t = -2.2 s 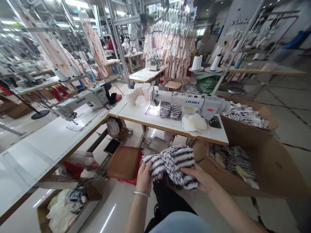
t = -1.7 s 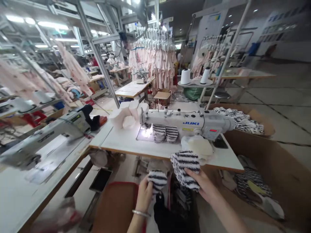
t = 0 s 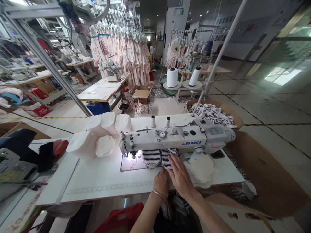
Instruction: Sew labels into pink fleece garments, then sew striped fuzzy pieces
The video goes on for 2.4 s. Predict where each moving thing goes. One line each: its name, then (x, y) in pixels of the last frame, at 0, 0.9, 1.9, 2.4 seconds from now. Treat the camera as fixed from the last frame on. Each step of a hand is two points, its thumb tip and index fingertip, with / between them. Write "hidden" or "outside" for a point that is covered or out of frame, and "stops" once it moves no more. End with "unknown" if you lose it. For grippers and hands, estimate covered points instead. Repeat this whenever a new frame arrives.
striped fuzzy piece: hidden (169, 194) (162, 194) (155, 161)
left hand: (166, 177)/(168, 169) (161, 190)/(164, 172) (150, 187)/(151, 187) (152, 153)/(152, 151)
right hand: (170, 169)/(167, 158) (185, 180)/(176, 177) (174, 201)/(172, 192) (158, 170)/(156, 171)

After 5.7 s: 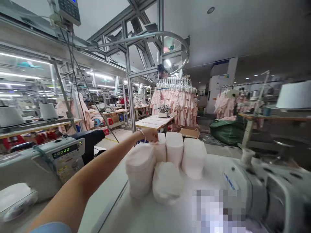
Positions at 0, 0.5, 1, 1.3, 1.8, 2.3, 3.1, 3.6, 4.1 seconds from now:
thin white lining piece: hidden (185, 219) outside outside outside outside outside outside hidden
left hand: (158, 141)/(155, 141) (195, 198)/(188, 190) unknown

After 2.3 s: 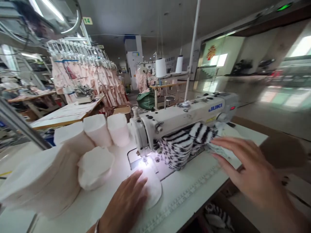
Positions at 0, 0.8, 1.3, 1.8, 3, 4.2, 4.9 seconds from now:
striped fuzzy piece: (179, 142) (198, 192) (166, 208) (156, 217) (153, 205) (154, 197) (153, 187)
left hand: (143, 194)/(149, 181) (192, 191)/(197, 181) (151, 226)/(157, 193) (142, 191)/(142, 196) (143, 185)/(138, 184) (149, 191)/(153, 174) (147, 183)/(151, 168)
right hand: (210, 157)/(204, 146) (193, 166)/(191, 174) (164, 190)/(168, 199) (163, 199)/(160, 178) (162, 201)/(154, 190) (164, 182)/(151, 175) (162, 177)/(148, 170)

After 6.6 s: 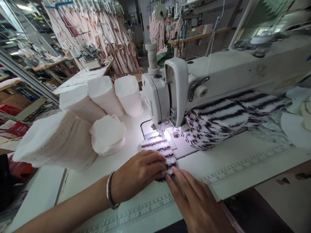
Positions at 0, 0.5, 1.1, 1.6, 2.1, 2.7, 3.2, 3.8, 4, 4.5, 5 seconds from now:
striped fuzzy piece: (160, 153) (157, 143) (153, 135) (152, 143) (158, 146) (160, 149) (162, 145) (158, 142) (157, 142) (153, 136) (145, 126)
left hand: (165, 173)/(168, 171) (157, 156)/(162, 154) (152, 146)/(160, 143) (152, 148)/(161, 143) (151, 149)/(156, 148) (157, 154)/(161, 150) (162, 151)/(162, 146) (164, 160)/(168, 159) (166, 162)/(171, 157) (164, 156)/(169, 153) (153, 142)/(159, 140)
right hand: (185, 195)/(168, 177) (179, 170)/(162, 160) (180, 152)/(162, 147) (176, 160)/(159, 146) (180, 153)/(162, 146) (183, 149)/(160, 142) (192, 154)/(170, 144) (202, 172)/(176, 154) (196, 171)/(171, 153) (186, 159)/(168, 149) (185, 156)/(165, 145)

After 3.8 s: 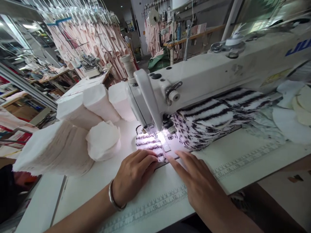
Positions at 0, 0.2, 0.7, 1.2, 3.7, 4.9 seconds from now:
striped fuzzy piece: (150, 146) (149, 145) (145, 140) (137, 130) outside (32, 229)
left hand: (156, 164)/(159, 162) (158, 165)/(163, 160) (155, 160)/(160, 156) (146, 146)/(152, 144) unknown
right hand: (193, 174)/(168, 157) (188, 173)/(163, 156) (178, 162)/(160, 152) (177, 158)/(158, 148) (100, 185)/(117, 193) (95, 229)/(102, 201)

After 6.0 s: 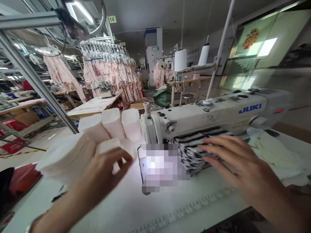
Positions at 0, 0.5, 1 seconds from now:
thin white lining piece: (131, 173) (134, 183) (138, 193)
striped fuzzy piece: (193, 141) (199, 135) (167, 204)
left hand: (128, 165)/(129, 168) (197, 181)/(200, 155) (160, 198)/(164, 194)
right hand: (211, 157)/(202, 151) (213, 129)/(212, 134) (189, 202)/(180, 189)

